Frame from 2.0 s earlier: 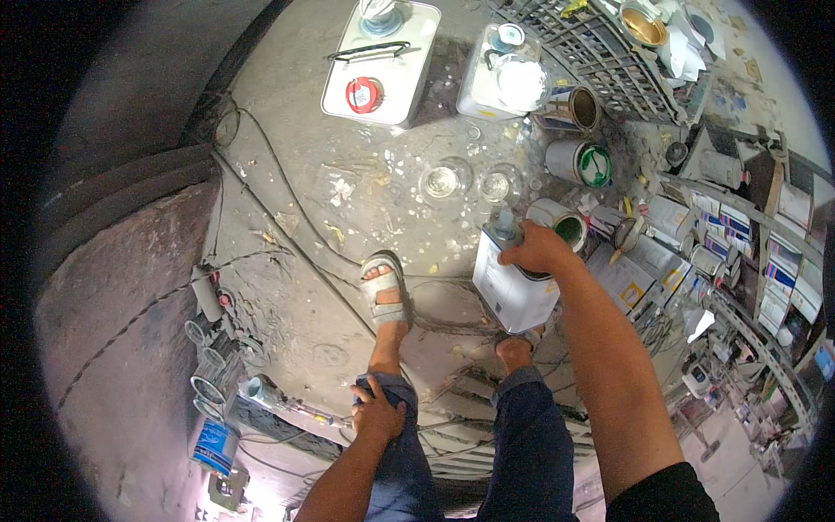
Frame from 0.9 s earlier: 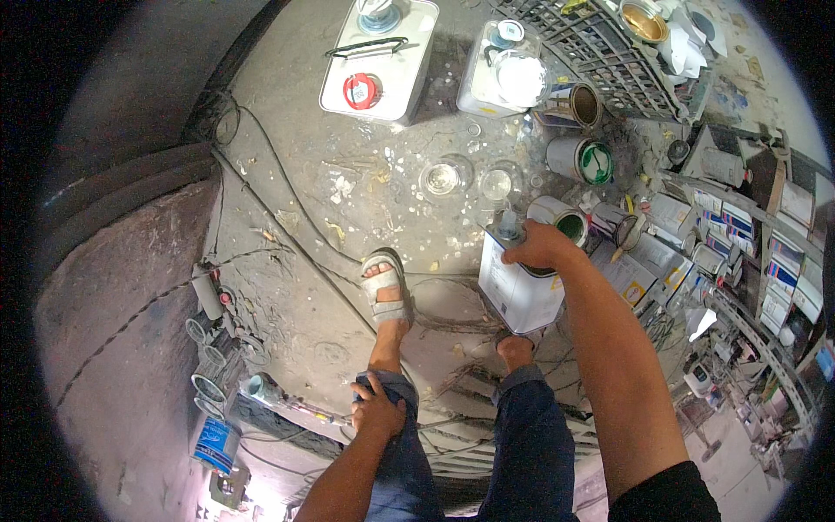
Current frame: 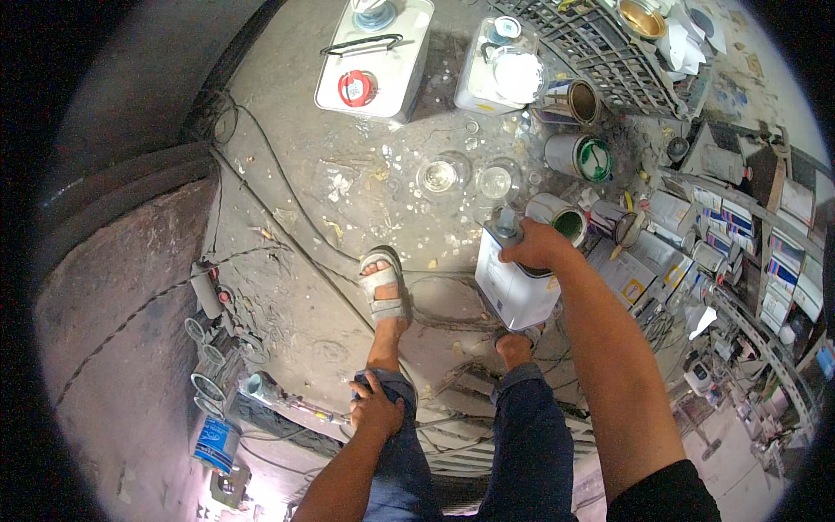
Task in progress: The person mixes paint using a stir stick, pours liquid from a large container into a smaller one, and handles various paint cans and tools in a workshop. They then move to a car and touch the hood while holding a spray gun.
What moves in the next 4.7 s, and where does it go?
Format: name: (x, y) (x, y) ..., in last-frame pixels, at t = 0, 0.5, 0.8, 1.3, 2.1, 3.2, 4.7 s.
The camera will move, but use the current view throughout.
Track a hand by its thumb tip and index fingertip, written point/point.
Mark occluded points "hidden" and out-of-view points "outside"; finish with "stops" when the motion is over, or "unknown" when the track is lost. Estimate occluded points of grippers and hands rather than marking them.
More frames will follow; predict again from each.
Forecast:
rectangular metal can with red handle and spout: (517, 277) (505, 271) (495, 271) (476, 268) (479, 269) (480, 270) (509, 276)
right hand: (506, 258)/(525, 227) (499, 258)/(525, 227) (485, 262)/(510, 230) (453, 251)/(476, 213) (456, 249)/(475, 218) (457, 250)/(474, 223) (503, 308)/(535, 268)

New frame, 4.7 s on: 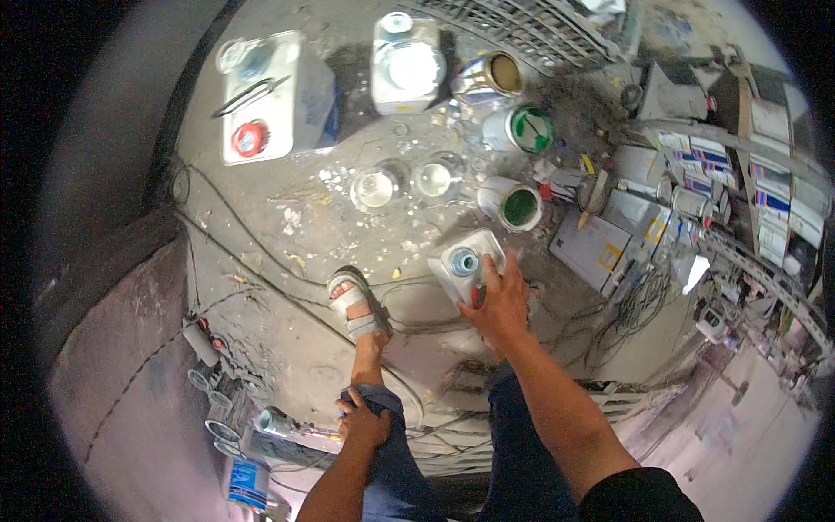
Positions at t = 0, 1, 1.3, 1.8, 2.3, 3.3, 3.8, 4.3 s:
rectangular metal can with red handle and spout: (471, 270) (536, 239) (528, 247) stops
long flat metal stir stick: (648, 258) (648, 258) (648, 258) (635, 265) (666, 285) (507, 186) (466, 195) (469, 192)
left hand: (386, 415)/(346, 390) (378, 411)/(336, 383) (367, 414)/(330, 385) (369, 436)/(341, 410) (389, 434)/(359, 407) (373, 353)/(357, 318) (363, 361)/(337, 318) (353, 366)/(324, 329)
right hand: (468, 304)/(490, 257) (524, 260)/(557, 243) (564, 294)/(577, 280) (588, 314)/(587, 307) (645, 348)/(648, 340) (531, 208)/(550, 165) (470, 200)/(483, 158) (477, 193)/(475, 161)

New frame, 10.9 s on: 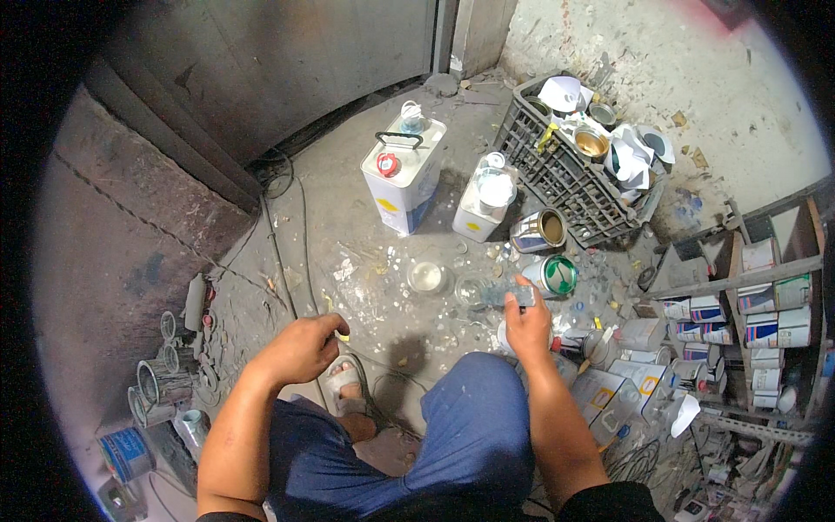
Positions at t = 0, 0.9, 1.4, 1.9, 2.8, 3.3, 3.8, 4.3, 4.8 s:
long flat metal stir stick: (502, 296) (504, 296) (541, 294) (543, 293) (477, 266) (443, 269) (447, 274) stops
left hand: (332, 345)/(342, 332) (333, 344)/(341, 334) (332, 342)/(341, 332) (333, 342)/(341, 332) (326, 357)/(336, 339) stops
right hand: (513, 296)/(521, 277) (518, 297)/(526, 279) (564, 297)/(572, 280) (568, 298)/(575, 281) (493, 265)/(499, 243) (451, 270)/(455, 247) (454, 273)/(458, 253) stops

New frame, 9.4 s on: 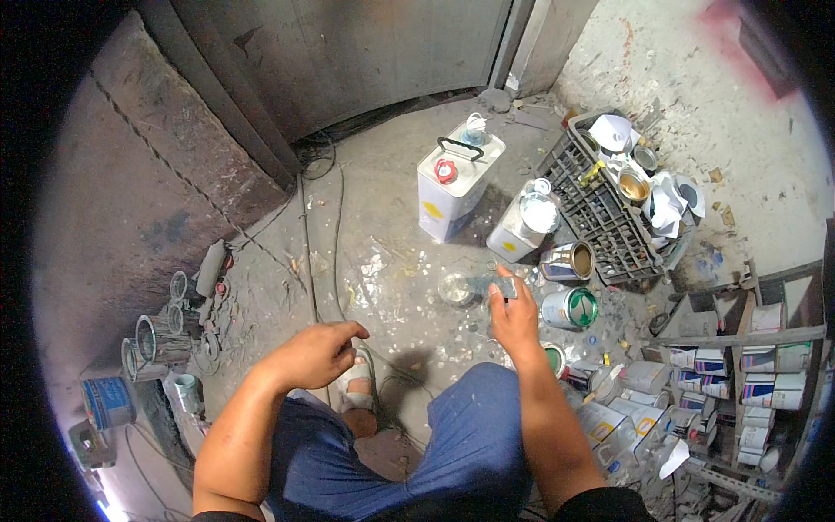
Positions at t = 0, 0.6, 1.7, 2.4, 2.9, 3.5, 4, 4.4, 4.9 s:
long flat metal stir stick: (485, 286) (485, 286) (526, 293) (532, 295) (539, 293) (463, 212) (433, 181) (436, 172) (441, 176)
right hand: (494, 291)/(500, 271) (493, 290)/(499, 271) (551, 297)/(560, 281) (560, 297)/(565, 282) (586, 303)/(591, 290) (541, 246)/(536, 238) (500, 213)/(495, 211) (500, 208)/(496, 205) (507, 219)/(507, 210)

